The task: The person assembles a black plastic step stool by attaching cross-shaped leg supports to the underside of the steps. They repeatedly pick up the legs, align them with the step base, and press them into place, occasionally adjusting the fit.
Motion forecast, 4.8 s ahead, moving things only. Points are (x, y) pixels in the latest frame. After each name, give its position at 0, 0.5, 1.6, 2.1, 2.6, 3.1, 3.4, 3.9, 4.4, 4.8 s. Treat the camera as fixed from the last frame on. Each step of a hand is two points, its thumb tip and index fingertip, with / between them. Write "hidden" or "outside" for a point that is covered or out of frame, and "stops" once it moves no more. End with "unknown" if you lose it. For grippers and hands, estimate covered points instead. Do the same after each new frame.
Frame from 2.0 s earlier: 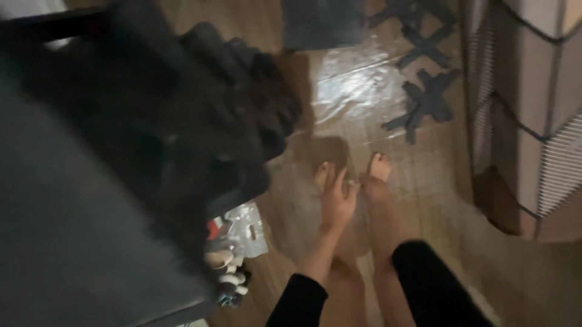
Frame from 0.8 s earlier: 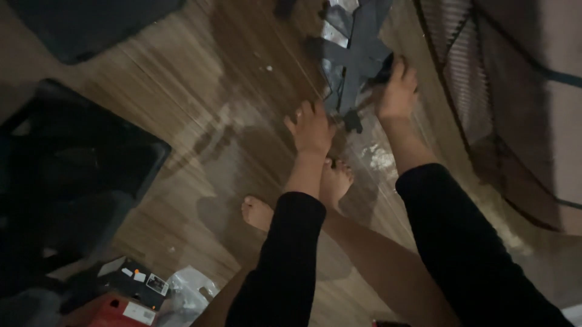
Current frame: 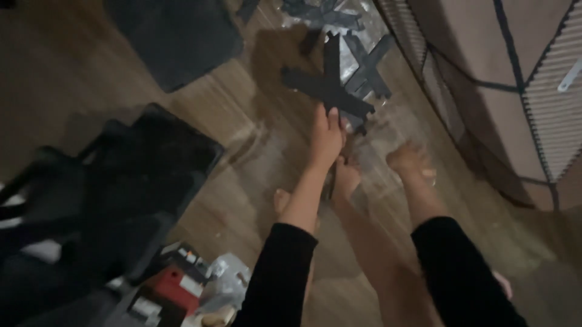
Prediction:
black cross-shaped support: (330, 91) (387, 107) hidden hidden hidden hidden hidden hidden hidden hidden
left hand: (333, 108)/(337, 105) (347, 120)/(345, 121) outside unknown
right hand: (386, 155)/(394, 124) (422, 132)/(419, 115) unknown

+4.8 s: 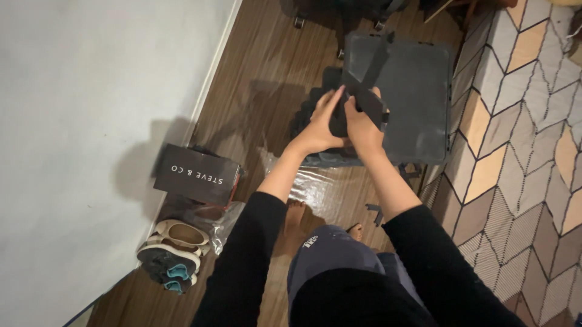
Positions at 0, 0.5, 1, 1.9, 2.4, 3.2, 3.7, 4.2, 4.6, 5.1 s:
black cross-shaped support: (364, 95) (356, 97) (364, 119) stops
black cross-shaped support: (377, 212) hidden hidden (377, 187) (381, 185) (472, 188) (493, 138) (484, 124) (474, 119) (473, 122)
left hand: (349, 143)/(343, 89) (339, 134)/(348, 76) (415, 196)/(421, 190) (355, 193)/(354, 192) (332, 211)/(330, 211) (444, 196)/(439, 188) (446, 153)/(448, 144) (422, 159)/(419, 128) stops
right hand: (352, 97)/(360, 93) (343, 98)/(351, 97) (459, 173)/(469, 169) (371, 204)/(372, 201) (378, 195)/(388, 191) (451, 199)/(465, 183) (465, 128)/(462, 116) (466, 118)/(466, 105) (458, 115)/(459, 102) (454, 122)/(456, 109)

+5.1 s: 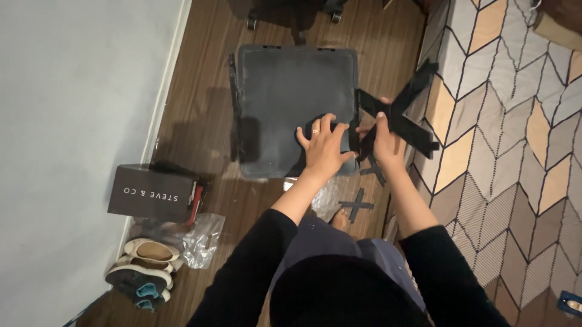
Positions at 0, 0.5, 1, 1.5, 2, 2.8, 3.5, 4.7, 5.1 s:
black cross-shaped support: (393, 114) (405, 103) outside outside outside outside outside stops
black cross-shaped support: (356, 205) (356, 205) (356, 205) (356, 205) (356, 205) (356, 205) hidden (348, 177) (393, 164)
left hand: (354, 157)/(346, 128) (341, 137)/(336, 119) (286, 93)/(262, 71) (280, 90)/(255, 70) (282, 87)/(259, 66) (267, 56)/(250, 17) (402, 175)/(412, 161) (330, 182)/(324, 170) (389, 166)/(387, 159)
right hand: (382, 114)/(383, 99) (380, 112)/(384, 98) (297, 38)/(297, 28) (283, 29)/(278, 20) (289, 30)/(282, 20) (282, 27)/(289, 24) (403, 149)/(408, 141) (340, 186)/(348, 189) (382, 182)/(395, 181)

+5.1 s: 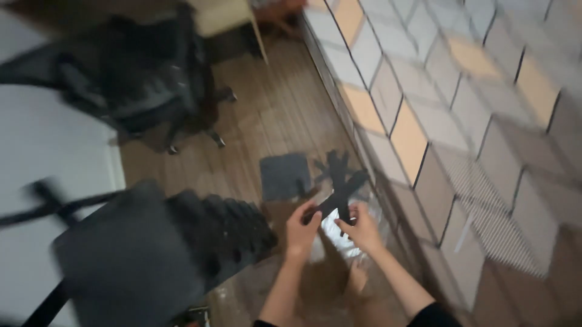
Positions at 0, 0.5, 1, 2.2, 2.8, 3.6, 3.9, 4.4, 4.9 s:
black cross-shaped support: (338, 198) (173, 190) (179, 133) (263, 183) (252, 175) (245, 162) (246, 161) (247, 173) (230, 189)
left hand: (319, 211)/(318, 203) (232, 195)/(231, 180) (234, 152)/(239, 151) (248, 207)/(260, 206) (261, 202)/(258, 188) (255, 211)/(236, 189) (255, 212)/(235, 189) (251, 218)/(223, 176) (238, 217)/(227, 175)
right hand: (338, 221)/(352, 211) (256, 176)/(268, 150) (305, 139)/(317, 142) (372, 101)/(379, 109) (259, 167)/(276, 161) (252, 165)/(253, 148) (249, 165)/(250, 148) (256, 178)/(251, 165) (221, 197)/(218, 175)

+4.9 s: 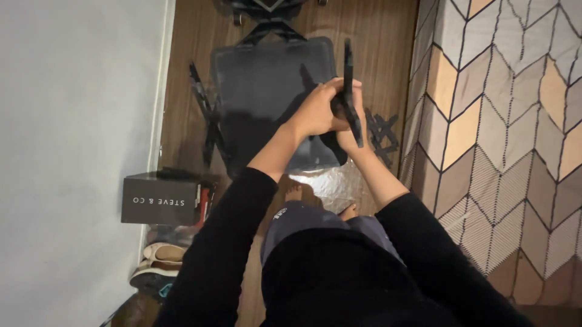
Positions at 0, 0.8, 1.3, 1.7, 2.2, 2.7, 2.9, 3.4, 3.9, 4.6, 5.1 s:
black cross-shaped support: (347, 100) (347, 98) hidden hidden hidden hidden hidden (246, 146) hidden hidden hidden
black square plastic panel: (379, 97) (379, 97) (379, 97) (379, 97) (379, 97) (306, 80) (313, 83) (382, 108) (404, 8) outside outside
left hand: (351, 129)/(358, 86) (358, 121)/(366, 86) (374, 177)/(365, 148) (350, 163)/(346, 157) (321, 129)/(316, 130) (314, 115)/(307, 117) (314, 121)/(305, 122) (352, 146)/(342, 142) (316, 63)/(310, 67) (273, 58)/(274, 35) outside
right hand: (337, 103)/(343, 81) (346, 101)/(349, 84) (386, 128)/(405, 107) (381, 163)/(380, 160) (347, 126)/(345, 123) (343, 121)/(342, 118) (355, 123)/(353, 122) (431, 115)/(422, 114) (471, 47)/(454, 41) (437, 20)/(429, 16) (442, 17)/(434, 14)

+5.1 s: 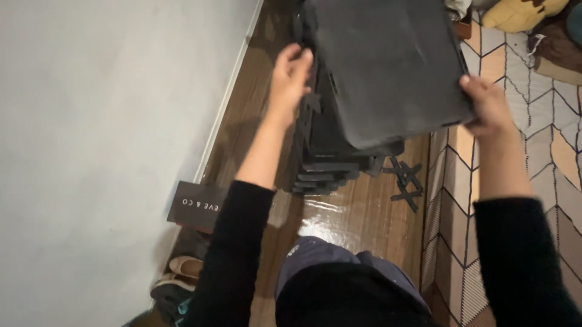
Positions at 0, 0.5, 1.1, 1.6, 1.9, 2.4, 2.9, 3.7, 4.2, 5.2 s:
black square plastic panel: (389, 64) (382, 88) (443, 42) outside outside outside (564, 209) (358, 96) (351, 100) (334, 114)
left hand: (305, 56)/(303, 48) (315, 86)/(315, 71) (356, 62)/(377, 58) (508, 124)/(507, 111) (508, 152)/(501, 144) (463, 122)/(457, 124) (405, 182)/(412, 162) (260, 133)/(266, 127) (269, 132)/(276, 128) (276, 138)/(269, 132)
right hand: (462, 82)/(453, 80) (492, 27)/(474, 31) (494, 91)/(495, 79) (521, 138)/(523, 128) outside (558, 211)/(537, 204) (541, 203)/(561, 197) (415, 92)/(409, 86) (407, 91)/(400, 85) (397, 95)/(391, 89)

